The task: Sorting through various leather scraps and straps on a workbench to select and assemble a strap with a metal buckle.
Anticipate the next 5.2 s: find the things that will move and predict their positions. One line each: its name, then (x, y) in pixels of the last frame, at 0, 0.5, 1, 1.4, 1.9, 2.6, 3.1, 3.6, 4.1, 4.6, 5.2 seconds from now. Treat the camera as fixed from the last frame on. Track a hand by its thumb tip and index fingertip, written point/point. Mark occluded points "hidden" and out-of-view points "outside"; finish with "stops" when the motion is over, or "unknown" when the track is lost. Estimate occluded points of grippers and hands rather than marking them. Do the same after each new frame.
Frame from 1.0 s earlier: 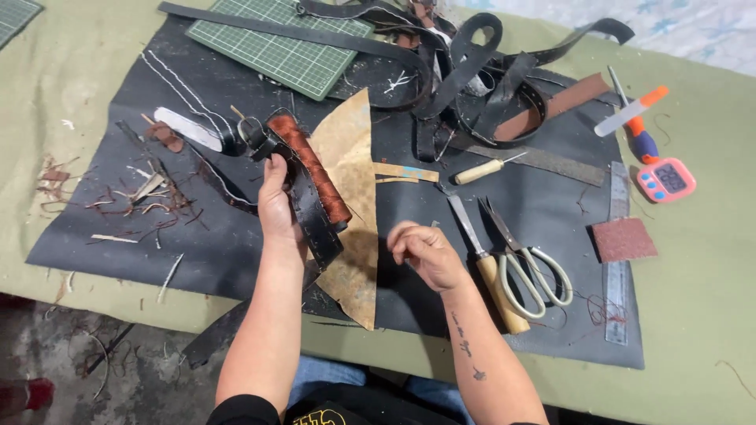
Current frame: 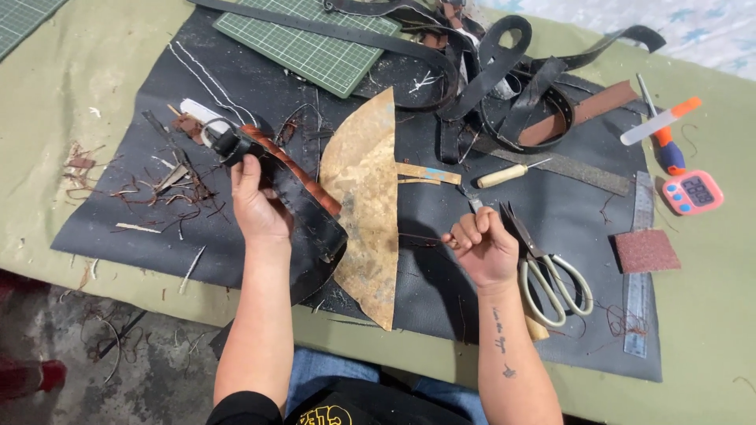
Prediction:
black leather strap with metal buckle: (310, 224) (297, 234) (350, 232) (365, 240) (388, 248) (348, 305) (335, 328) (350, 336) (339, 320) (327, 308) (312, 276)
copper-brown thread spool: (295, 172) (289, 184) (363, 178) (376, 188) (404, 208) (366, 250) (378, 267) (376, 280) (381, 269) (369, 259) (342, 232)
left hand: (247, 155)/(246, 152) (244, 165)/(268, 140) (333, 170)/(335, 139) (354, 172)/(363, 143) (391, 179)/(400, 155) (362, 255)/(359, 249) (366, 280)/(366, 278) (381, 284)/(380, 282) (379, 273)/(379, 271) (364, 248)/(367, 245) (333, 211)/(334, 201)
right hand: (496, 211)/(486, 230) (495, 205)/(505, 202) (381, 263)/(384, 228) (391, 252)/(391, 242) (399, 242)/(401, 239) (523, 206)/(509, 209) (434, 259)/(445, 197) (455, 227)/(449, 236) (506, 207)/(495, 214) (512, 205)/(499, 212) (498, 207)/(508, 200)

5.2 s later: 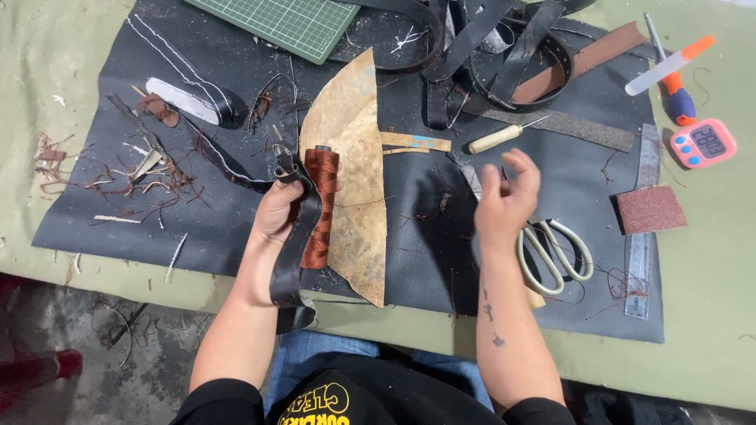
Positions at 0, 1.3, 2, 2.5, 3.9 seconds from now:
black leather strap with metal buckle: (293, 254) (228, 247) (252, 243) (213, 249) (303, 236)
copper-brown thread spool: (320, 207) (229, 183) (265, 189) (212, 185) (339, 184)
left hand: (310, 184)/(310, 174) (197, 158)/(221, 131) (233, 159)/(235, 155) (163, 162)/(181, 126) (295, 159)/(287, 154)
right hand: (486, 168)/(497, 161) (700, 185)/(698, 175) (386, 259)/(396, 292) (519, 246)/(531, 253) (510, 119)/(527, 125)

